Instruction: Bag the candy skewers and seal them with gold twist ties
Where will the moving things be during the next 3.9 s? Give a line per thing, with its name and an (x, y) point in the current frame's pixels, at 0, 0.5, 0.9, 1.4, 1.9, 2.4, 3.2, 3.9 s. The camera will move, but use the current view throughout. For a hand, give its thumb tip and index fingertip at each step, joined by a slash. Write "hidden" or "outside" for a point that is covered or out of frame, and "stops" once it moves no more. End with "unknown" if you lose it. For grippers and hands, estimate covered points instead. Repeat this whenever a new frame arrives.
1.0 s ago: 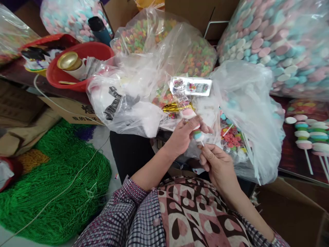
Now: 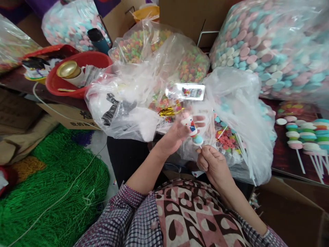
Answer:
candy skewer with white bottom candy: (194, 132) (187, 134) (184, 136) (185, 133) (186, 134) (193, 133) (183, 135) (186, 132)
clear printed candy bag: (186, 115) (169, 117) (171, 116) (171, 114) (175, 116) (187, 121) (171, 119) (177, 120)
left hand: (190, 123)/(197, 115) (180, 113)/(183, 119) (186, 118)/(190, 125) (195, 125)/(199, 128) (189, 119)/(191, 120) (202, 128)/(202, 132) (186, 117)/(185, 126) (192, 121)/(191, 133)
right hand: (201, 147)/(197, 153) (200, 147)/(198, 151) (197, 151)/(195, 161) (198, 152)/(194, 153) (197, 151)/(193, 157) (197, 148)/(195, 149) (195, 151)/(192, 155) (196, 149)/(195, 155)

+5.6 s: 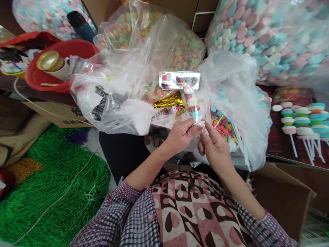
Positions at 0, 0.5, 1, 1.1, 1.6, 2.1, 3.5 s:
candy skewer with white bottom candy: (194, 110) (196, 102) (192, 103) (193, 102) (199, 108) (214, 113) (141, 96)
clear printed candy bag: (192, 106) (196, 100) (192, 100) (193, 99) (199, 105) (219, 111) (139, 93)
left hand: (208, 126)/(195, 134) (199, 122)/(193, 126) (199, 115)/(205, 126) (200, 116)/(205, 125) (203, 127)/(196, 141) (200, 127)/(194, 131) (146, 100)/(153, 111)
right hand: (202, 132)/(198, 124) (197, 131)/(191, 132) (191, 133)/(186, 134) (190, 132)/(186, 132) (218, 118)/(209, 110) (200, 118)/(204, 111) (176, 98)/(173, 100)

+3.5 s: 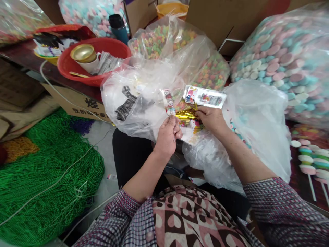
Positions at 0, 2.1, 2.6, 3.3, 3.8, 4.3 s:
candy skewer with white bottom candy: (170, 105) hidden hidden (207, 119) (215, 120) (213, 116)
clear printed candy bag: (169, 102) hidden hidden (209, 116) (216, 117) (215, 113)
gold twist tie: hidden (193, 124) (186, 123) (201, 131) (207, 133) (206, 131)
right hand: (197, 112)/(192, 113) (196, 128)/(192, 127) (194, 121)/(190, 117) (199, 131)/(201, 135) (207, 132)/(205, 136) (207, 132)/(205, 137)

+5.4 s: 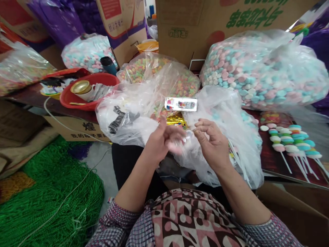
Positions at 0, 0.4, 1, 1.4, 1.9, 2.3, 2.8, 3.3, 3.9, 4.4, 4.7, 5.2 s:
candy skewer with white bottom candy: (178, 142) (195, 142) (225, 155) (297, 218) hidden hidden hidden hidden hidden hidden hidden hidden
clear printed candy bag: (177, 144) (195, 142) (226, 156) (298, 224) hidden hidden hidden hidden hidden hidden hidden hidden
clear printed candy bag: hidden hidden hidden hidden hidden hidden hidden (175, 126) (186, 123) (191, 127) (195, 126) (199, 130)
left hand: (168, 116)/(186, 135) (193, 128)/(196, 139) (214, 152)/(218, 151) (223, 149)/(227, 140) (182, 122)/(183, 120) (173, 128)/(174, 128) (174, 127)/(169, 126) (170, 122)/(171, 125) (186, 121)/(185, 118) (188, 124)/(196, 128) (191, 126)/(186, 129) (192, 125)/(188, 130)
right hand: (195, 130)/(193, 133) (198, 138)/(195, 139) (228, 151)/(217, 150) (295, 201)/(287, 198) (278, 183)/(273, 175) (226, 163)/(219, 159) (219, 165)/(214, 160) (207, 153)/(200, 151) (191, 118)/(191, 121) (195, 126)/(192, 123) (205, 123)/(206, 126) (205, 122)/(208, 134)

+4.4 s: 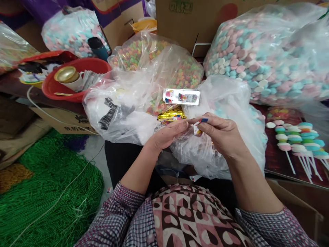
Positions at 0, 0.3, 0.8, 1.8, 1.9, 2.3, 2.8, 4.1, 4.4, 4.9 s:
clear printed candy bag: (192, 126) (197, 124) (200, 128) (205, 127) (204, 127) (201, 122) (203, 124) (206, 137) (206, 138) (208, 143)
candy skewer with pink bottom candy: (281, 137) (281, 137) (281, 137) (281, 137) (281, 137) (277, 134) (293, 138) (242, 147) (244, 148) (238, 150)
left hand: (189, 122)/(197, 126) (193, 124)/(186, 127) (193, 123)/(188, 128) (200, 122)/(191, 131) (199, 121)/(190, 130) (196, 118)/(186, 129) (194, 120)/(185, 132) (194, 127)/(190, 137) (195, 128)/(192, 138) (198, 132)/(196, 142)
right hand: (197, 125)/(194, 120) (208, 120)/(209, 123) (208, 120)/(210, 132) (284, 153)/(281, 152) (282, 154)/(278, 154) (281, 156)/(274, 154) (292, 161)/(287, 159) (263, 160)/(259, 161) stops

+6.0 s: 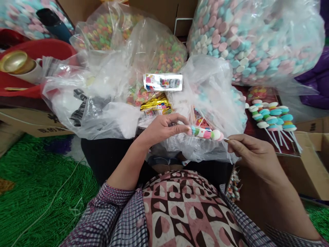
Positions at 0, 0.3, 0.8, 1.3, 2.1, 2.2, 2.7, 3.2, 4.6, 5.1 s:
clear printed candy bag: (192, 130) (187, 118) (186, 109) (162, 101) (158, 107) (155, 107) (158, 103) (158, 109) (158, 109) (163, 106)
candy skewer with pink bottom candy: (207, 133) (202, 126) (192, 116) (171, 115) (166, 116) (164, 115) (165, 112) (166, 115) (164, 115) (168, 110)
left hand: (190, 128)/(188, 125) (168, 97)/(194, 108) (190, 110)/(193, 110) (173, 97)/(179, 100) (168, 106)/(170, 106) (168, 108)/(170, 109) (177, 110)/(179, 110) (166, 99)/(172, 101) (164, 101)/(172, 109) (182, 114)/(184, 118)
right hand: (228, 141)/(227, 144) (219, 140)/(215, 143) (204, 136)/(198, 137) (184, 134)/(180, 139) (182, 135)/(180, 134) (181, 135)/(178, 137) (179, 135)/(180, 134) (184, 135)/(185, 135) (181, 134)/(180, 139) (183, 135)/(180, 137)

